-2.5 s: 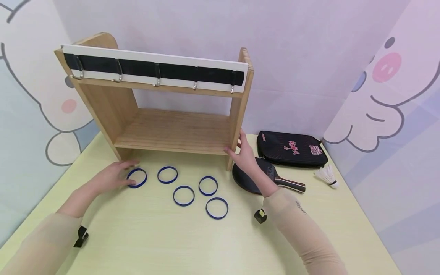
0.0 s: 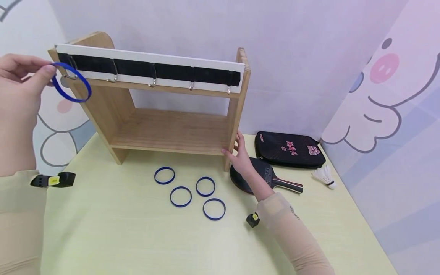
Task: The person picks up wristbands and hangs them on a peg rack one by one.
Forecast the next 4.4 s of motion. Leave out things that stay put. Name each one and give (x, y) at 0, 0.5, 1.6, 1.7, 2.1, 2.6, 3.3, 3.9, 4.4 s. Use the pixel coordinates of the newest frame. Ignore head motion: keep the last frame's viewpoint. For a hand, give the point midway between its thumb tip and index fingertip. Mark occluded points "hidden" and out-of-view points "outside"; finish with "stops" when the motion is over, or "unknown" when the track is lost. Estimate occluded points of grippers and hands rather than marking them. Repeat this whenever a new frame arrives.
blue wristband: (71, 82) (80, 91) stops
left hand: (44, 59) (57, 71) (85, 104) (97, 113) (134, 142) (157, 175) (160, 188) (160, 182) (159, 174)

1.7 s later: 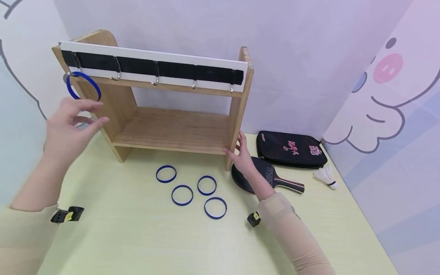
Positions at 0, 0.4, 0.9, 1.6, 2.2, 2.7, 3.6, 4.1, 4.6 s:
blue wristband: (166, 173) (166, 173) (166, 173) (166, 174) (166, 171) (166, 170) (156, 148) (141, 118) (119, 87)
left hand: (100, 111) (137, 140) (159, 174) (161, 186) (161, 181) (161, 173) (145, 144) (121, 115) (97, 89)

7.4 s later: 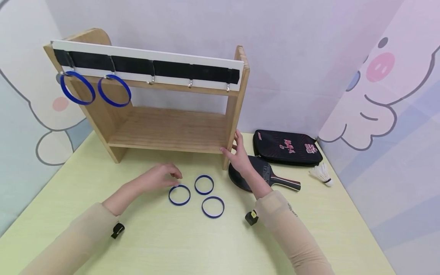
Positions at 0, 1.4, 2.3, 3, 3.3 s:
blue wristband: (179, 195) (179, 190) (173, 155) (163, 103) (151, 91)
left hand: (178, 185) (180, 183) (170, 147) (153, 88) (141, 71)

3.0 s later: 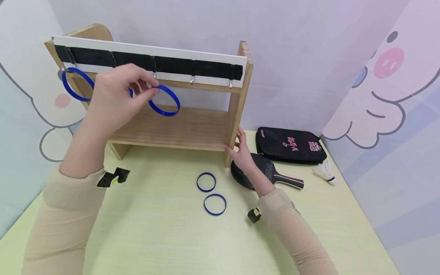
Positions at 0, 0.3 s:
blue wristband: (164, 100) (153, 88)
left hand: (154, 84) (142, 67)

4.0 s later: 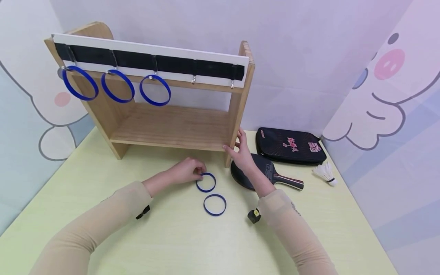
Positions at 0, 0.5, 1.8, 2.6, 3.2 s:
blue wristband: (206, 182) (204, 186) (204, 171) (198, 131) (195, 92)
left hand: (203, 179) (203, 179) (202, 164) (191, 121) (182, 78)

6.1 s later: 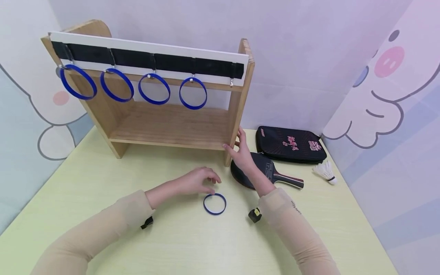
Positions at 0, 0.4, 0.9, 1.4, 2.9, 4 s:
blue wristband: (214, 204) (214, 204) (216, 204) (214, 199) (221, 148) (226, 94)
left hand: (217, 190) (218, 198) (218, 198) (218, 192) (223, 139) (225, 79)

